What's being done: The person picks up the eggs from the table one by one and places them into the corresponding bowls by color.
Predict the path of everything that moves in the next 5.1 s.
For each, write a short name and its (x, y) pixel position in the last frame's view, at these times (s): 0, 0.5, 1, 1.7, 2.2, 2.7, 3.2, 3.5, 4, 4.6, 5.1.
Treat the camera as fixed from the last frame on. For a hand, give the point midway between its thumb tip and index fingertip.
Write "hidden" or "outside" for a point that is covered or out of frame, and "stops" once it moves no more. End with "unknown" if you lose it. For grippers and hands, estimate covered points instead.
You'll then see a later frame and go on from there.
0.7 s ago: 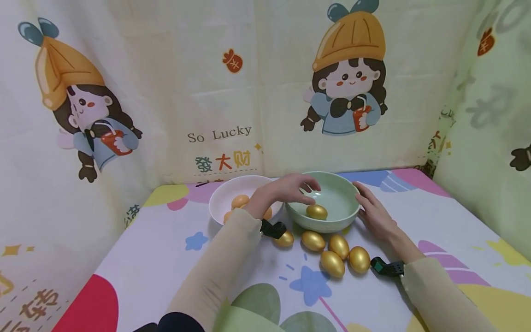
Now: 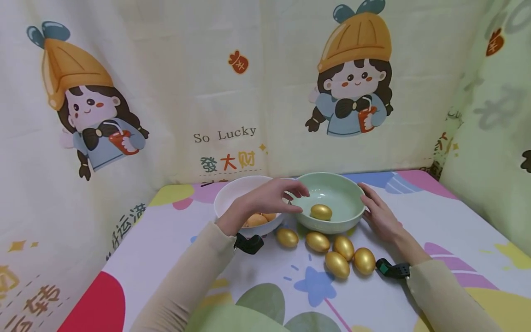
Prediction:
golden egg: (287, 238) (287, 238) (287, 238) (290, 239) (291, 239) (296, 244) (298, 245) (299, 246) (298, 245) (305, 233) (310, 216)
left hand: (306, 205) (304, 224) (304, 236) (303, 241) (296, 241) (303, 249) (307, 252) (307, 253) (307, 253) (312, 240) (317, 221)

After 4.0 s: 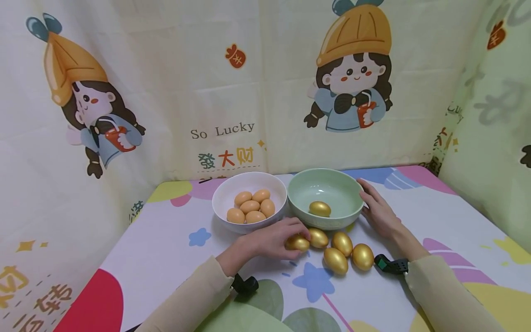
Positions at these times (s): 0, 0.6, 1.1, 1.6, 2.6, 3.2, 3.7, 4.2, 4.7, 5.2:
golden egg: (297, 243) (304, 231) (309, 213) (314, 202) (319, 204) (319, 207) stops
left hand: (306, 250) (310, 237) (316, 218) (320, 205) (322, 207) (322, 210) (321, 211) (322, 205) (320, 201) (315, 212)

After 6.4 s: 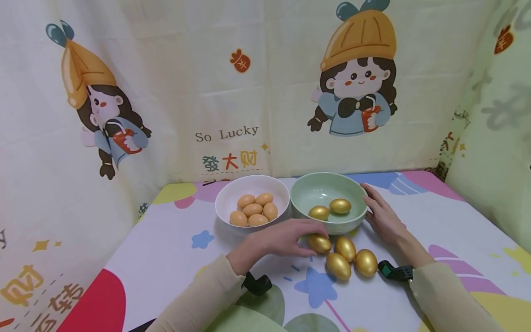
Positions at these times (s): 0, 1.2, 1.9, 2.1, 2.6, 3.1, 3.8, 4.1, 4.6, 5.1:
golden egg: (319, 243) (315, 250) (312, 246) (311, 242) (320, 223) (321, 209) (321, 212) stops
left hand: (323, 250) (322, 257) (316, 251) (316, 247) (324, 229) (327, 211) stops

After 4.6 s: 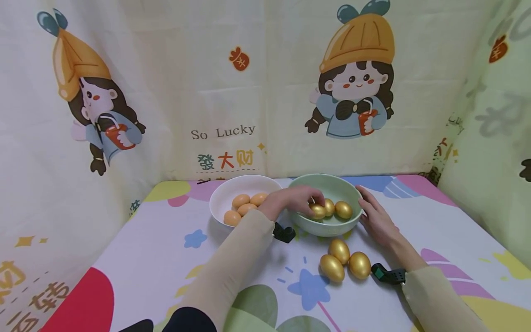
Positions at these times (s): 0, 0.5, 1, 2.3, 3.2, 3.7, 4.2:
left hand: (319, 213) (319, 215) (321, 213) (328, 221) (339, 261) (338, 272) (337, 280)

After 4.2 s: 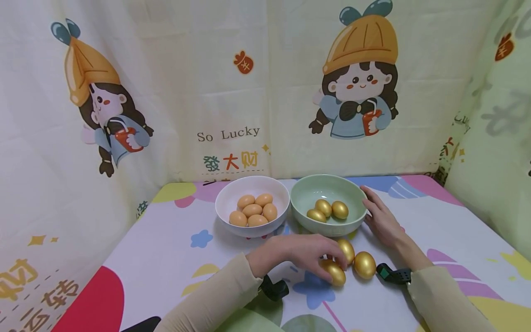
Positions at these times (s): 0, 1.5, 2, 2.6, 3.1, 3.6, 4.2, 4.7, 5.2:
golden egg: (333, 272) (326, 225) (319, 210) (316, 212) (316, 212) (315, 212) stops
left hand: (341, 279) (332, 229) (323, 213) (319, 212) (319, 213) (318, 213) (319, 213) (318, 207) (324, 210)

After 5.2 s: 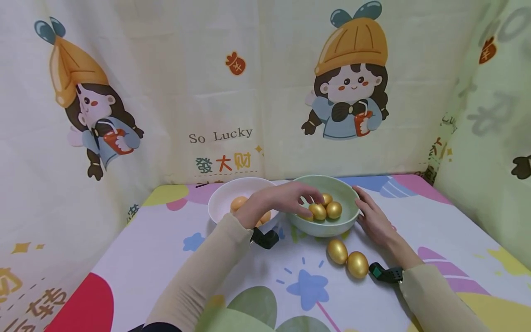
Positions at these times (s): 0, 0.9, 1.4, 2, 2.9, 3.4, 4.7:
golden egg: (337, 251) (337, 251) (337, 251) (337, 253) (336, 257) (336, 257) (314, 203)
left hand: (318, 211) (346, 242) (348, 257) (347, 263) (343, 265) (343, 264) (320, 209)

